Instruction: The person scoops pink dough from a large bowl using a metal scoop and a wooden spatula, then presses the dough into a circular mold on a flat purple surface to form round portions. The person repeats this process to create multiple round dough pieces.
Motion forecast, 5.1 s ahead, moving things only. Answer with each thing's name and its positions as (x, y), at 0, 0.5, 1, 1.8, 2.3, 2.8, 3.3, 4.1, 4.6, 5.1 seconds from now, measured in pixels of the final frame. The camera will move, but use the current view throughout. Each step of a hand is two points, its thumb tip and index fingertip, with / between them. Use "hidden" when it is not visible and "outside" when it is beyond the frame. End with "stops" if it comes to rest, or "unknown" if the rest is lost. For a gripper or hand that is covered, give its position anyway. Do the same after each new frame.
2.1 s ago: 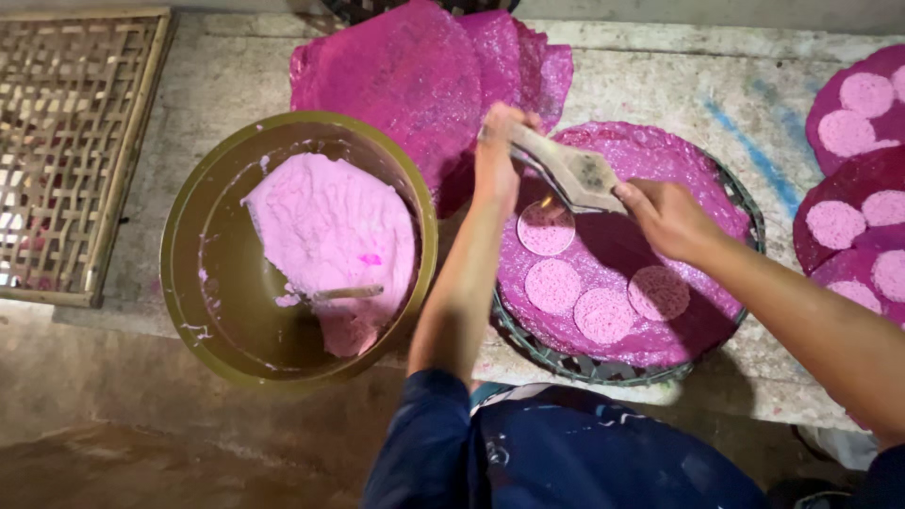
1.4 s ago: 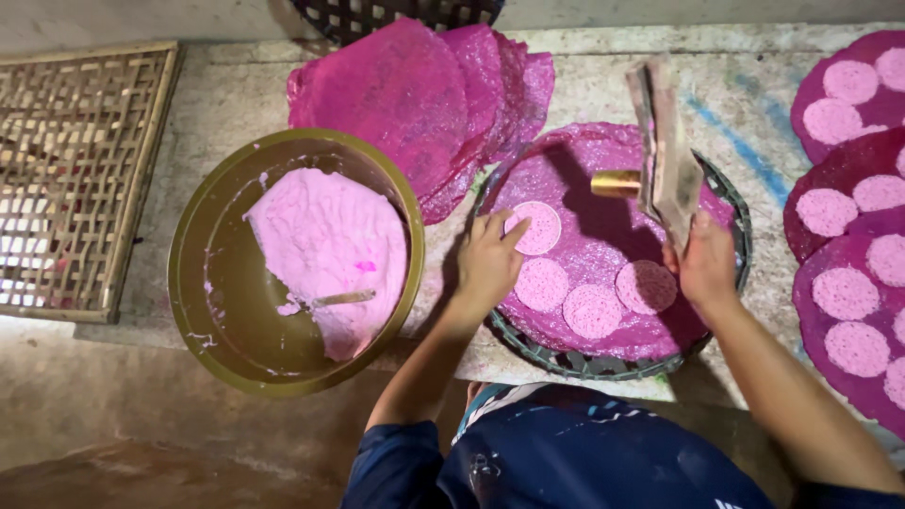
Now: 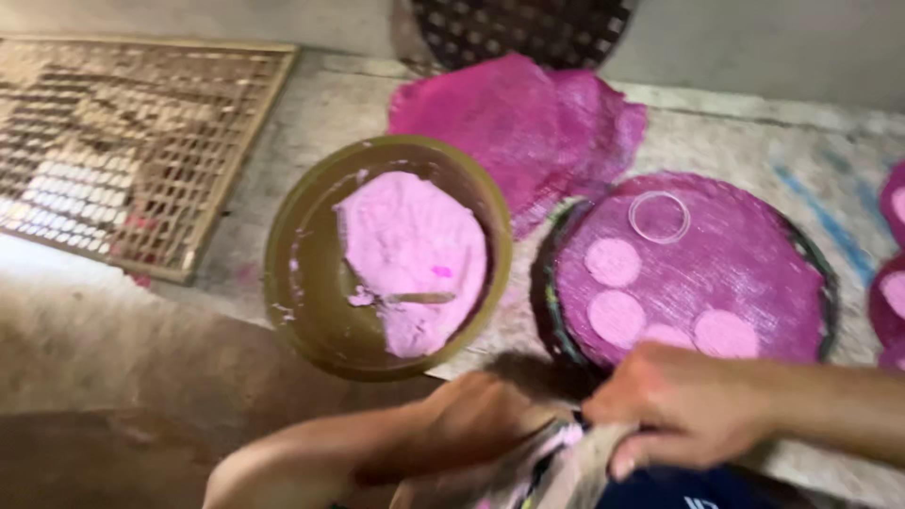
wooden dough press with brass cylinder: (559, 464) (356, 377) (298, 336) (293, 317) (373, 294) (363, 302) (361, 299) (340, 291) (302, 266) (313, 257)
wooden spatula: (419, 298) hidden hidden (460, 342) (416, 271) (387, 299) (369, 318) (379, 294) (407, 312) (426, 284)
left hand: (526, 427)/(542, 423) (369, 440)/(384, 404) (325, 339)/(304, 330) (324, 311)/(292, 297) (397, 314)/(367, 273) (390, 327)/(365, 279) (377, 323)/(357, 274) (347, 304)/(335, 268) (332, 276)/(303, 255) (334, 271)/(300, 239)
right hand: (619, 476)/(631, 434) (476, 239)/(452, 256) (414, 314)/(410, 301) (482, 344)/(468, 338) (459, 264)/(454, 256) (434, 298)/(421, 289) (412, 302)/(408, 294) (435, 294)/(420, 279) (428, 315)/(400, 289) (430, 289)/(410, 267)

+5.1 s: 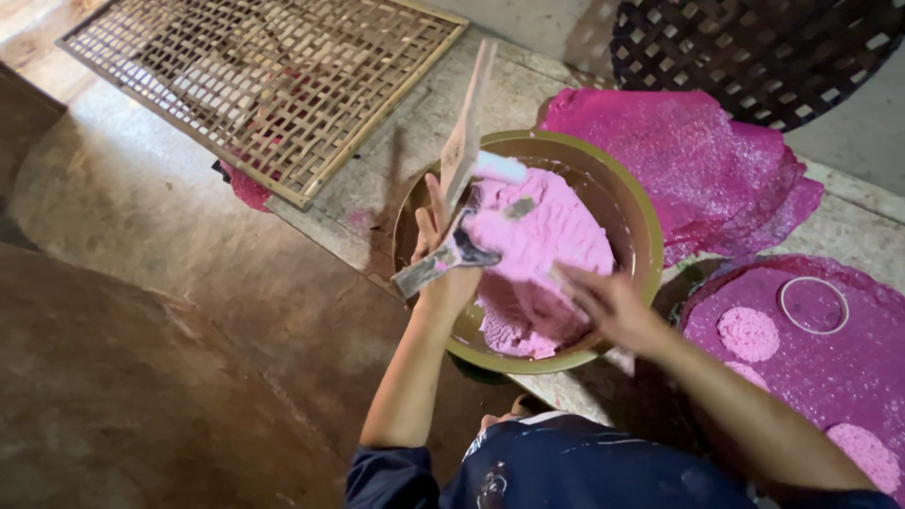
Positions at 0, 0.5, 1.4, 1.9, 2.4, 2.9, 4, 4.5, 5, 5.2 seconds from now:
wooden dough press with brass cylinder: (464, 215) (461, 229) (823, 471) outside (871, 480) (891, 468) (754, 362) (776, 359) (760, 369) (771, 359)
wooden spatula: (563, 283) (542, 310) stops
white ring mold: (813, 305) (813, 305) (813, 305) (813, 305) (813, 305) (712, 373) hidden (700, 378) stops
round woven tray lined with purple sheets: (809, 385) (809, 385) (809, 385) (761, 393) (771, 391) (769, 379) stops
left hand: (477, 235)/(461, 193) (486, 265)/(483, 249) (788, 502)/(817, 485) (736, 282)/(735, 268) (673, 385)/(646, 340) (687, 419)/(718, 400) (657, 255)/(680, 258) (688, 253)/(706, 263) (686, 261)/(707, 266) (695, 253)/(714, 257)
right hand: (565, 290)/(552, 260) (572, 284)/(557, 249) outside outside outside outside/(842, 498) (804, 402)/(772, 444) (816, 400)/(809, 445) (801, 407)/(779, 455) (810, 400)/(787, 435)

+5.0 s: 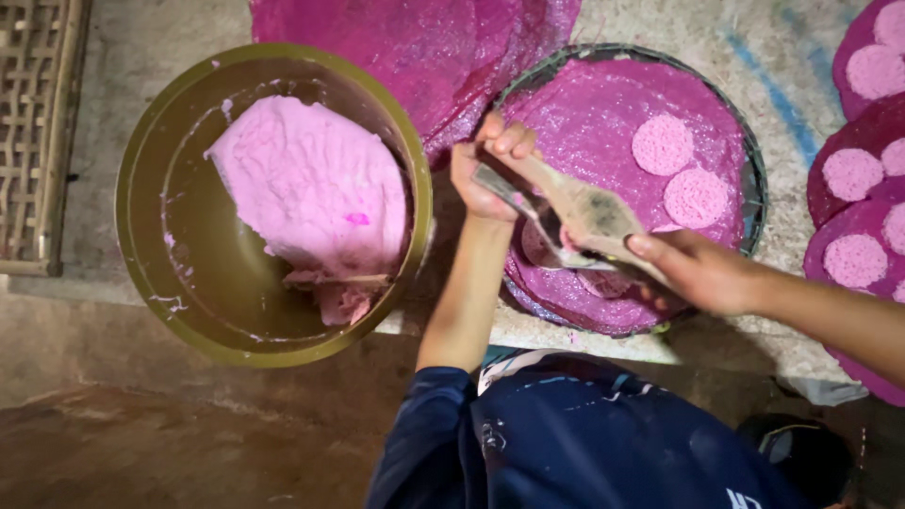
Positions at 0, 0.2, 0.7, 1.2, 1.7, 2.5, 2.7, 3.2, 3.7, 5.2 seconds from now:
wooden dough press with brass cylinder: (583, 219) (588, 203) (586, 218) (794, 263) (826, 280) (816, 272) (821, 273) (812, 255) (667, 179) (676, 169)
white ring mold: (544, 243) (544, 243) (544, 243) (566, 239) (564, 244) (563, 247) (596, 214) (636, 204) (627, 206) (627, 206)
left hand: (468, 142)/(488, 138) (471, 128)/(490, 123) (481, 120)/(513, 110) (594, 253)/(577, 214) (575, 223)/(581, 224) (566, 279)/(548, 198) (594, 255)/(583, 169) (661, 206)/(646, 136) (529, 87)/(569, 112) (563, 77)/(586, 102)
right hand: (630, 236)/(633, 281) (635, 226)/(635, 258) (630, 248)/(610, 237) (844, 356)/(761, 285) (872, 369)/(772, 317) (855, 365)/(761, 307) (863, 360)/(772, 308) (860, 342)/(763, 312) (716, 190)/(710, 241) (714, 187)/(709, 192)

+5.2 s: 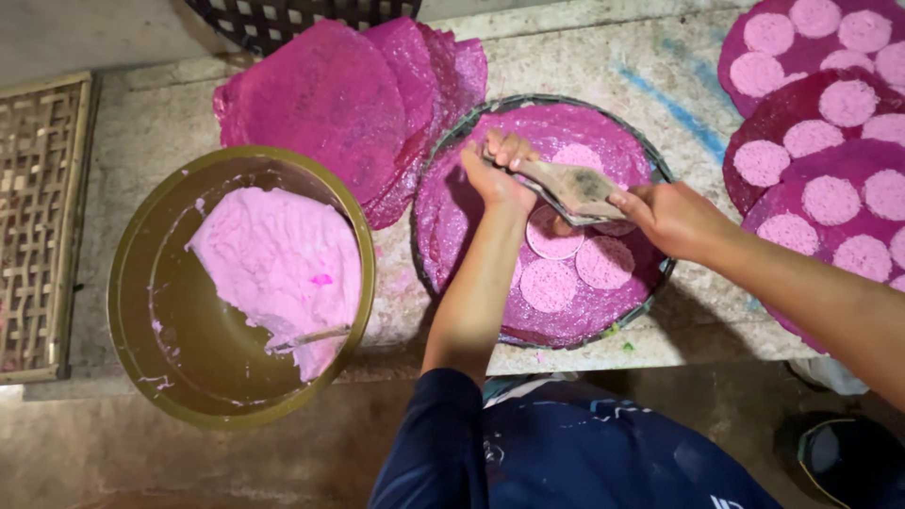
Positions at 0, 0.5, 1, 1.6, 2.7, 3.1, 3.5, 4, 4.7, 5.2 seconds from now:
wooden dough press with brass cylinder: (580, 192) (627, 195) (725, 210) (499, 402) (148, 464) (164, 453) (127, 454) (203, 415) (226, 382) (181, 401)
wooden spatula: (314, 336) (314, 336) (314, 336) (314, 336) (314, 336) (336, 334) (367, 360) (325, 315) (262, 382) (249, 378)
white ring mold: (554, 232) (555, 233) (548, 225) (468, 235) stops
left hand: (468, 135)/(490, 151) (564, 254)/(528, 186) (561, 257)/(526, 186) (525, 421)/(555, 352) (193, 479)/(183, 459) (196, 439)/(180, 439) (161, 440)/(131, 442) (223, 411)/(176, 382) (265, 397)/(207, 360) (212, 396)/(151, 378)
right hand: (613, 202)/(620, 207) (688, 246)/(644, 242) (768, 283)/(708, 267) (586, 445)/(597, 371) (251, 401)/(225, 379) (325, 352)/(334, 343) (380, 354)/(342, 372) (319, 332)/(316, 319) (238, 400)/(228, 392) (236, 398)/(235, 392)

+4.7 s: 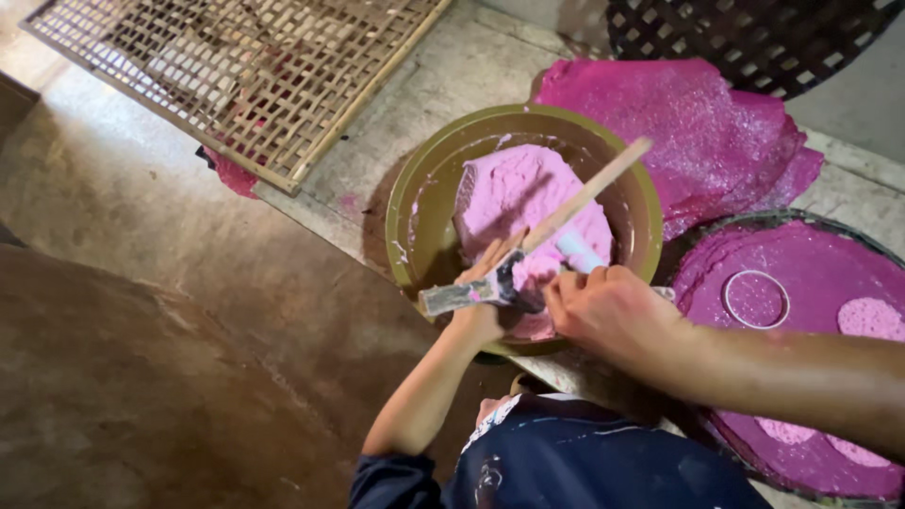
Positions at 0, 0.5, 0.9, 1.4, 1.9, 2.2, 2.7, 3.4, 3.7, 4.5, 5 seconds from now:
wooden dough press with brass cylinder: (516, 266) (508, 255) (473, 219) (469, 194) (593, 234) (754, 345) (832, 420) outside outside (819, 374) (777, 323)
wooden spatula: (549, 287) (539, 276) (535, 243) (548, 253) stops
white ring mold: (755, 300) (755, 300) (755, 300) (755, 300) (755, 300) (755, 300) (755, 300) (755, 300) (721, 338) stops
round woven tray lined with purple sheets: (803, 353) (803, 353) (803, 353) (803, 353) (803, 353) (803, 353) (803, 353) (758, 345) (768, 328) stops
left hand: (529, 300)/(525, 239) (525, 268)/(513, 221) (495, 234)/(481, 201) (482, 200)/(462, 164) (582, 297)/(594, 260) (686, 380)/(712, 338) (806, 442)/(837, 417) (669, 317)/(640, 269) (686, 375)/(716, 357) (739, 250)/(793, 244) (681, 220)/(698, 223)
right hand: (582, 288)/(571, 276) (585, 285)/(581, 280) (570, 274)/(547, 234) (572, 273)/(559, 241) (727, 236)/(716, 134) (904, 334)/outside (896, 482)/outside outside/(882, 449) outside/(866, 442) (889, 415)/(812, 444) (831, 351)/(797, 412)

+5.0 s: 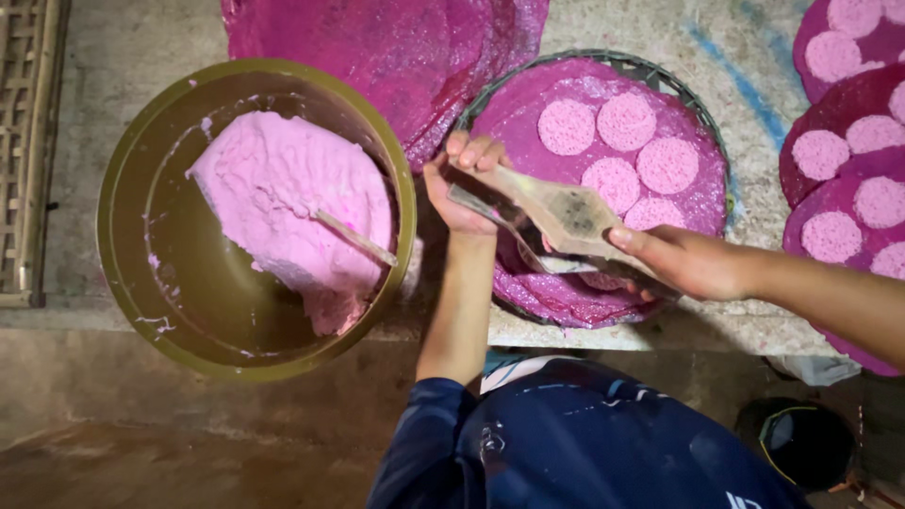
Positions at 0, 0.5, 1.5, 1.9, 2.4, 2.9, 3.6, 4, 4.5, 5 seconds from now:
wooden dough press with brass cylinder: (566, 222) (563, 205) (560, 205) (678, 201) (756, 203) (731, 190) (551, 161) (572, 141) (568, 153) (572, 125)
white ring mold: (545, 249) (545, 249) (545, 249) (558, 246) (559, 189) (550, 186) stops
left hand: (433, 161)/(452, 155) (444, 132)/(459, 138) (448, 127)/(476, 123) (560, 285)/(538, 205) (567, 225)/(543, 149) (557, 165)/(535, 121) (408, 104)/(447, 125) (445, 86)/(478, 109) (450, 94)/(476, 112) (452, 65)/(480, 82)
right hand: (617, 230)/(622, 285) (611, 227)/(622, 249) (609, 232)/(597, 226) (739, 268)/(667, 246) (817, 281)/(739, 247) (778, 266)/(709, 253) (593, 169)/(596, 187) (620, 153)/(644, 169) (614, 158)/(625, 180) (620, 133)/(631, 145)

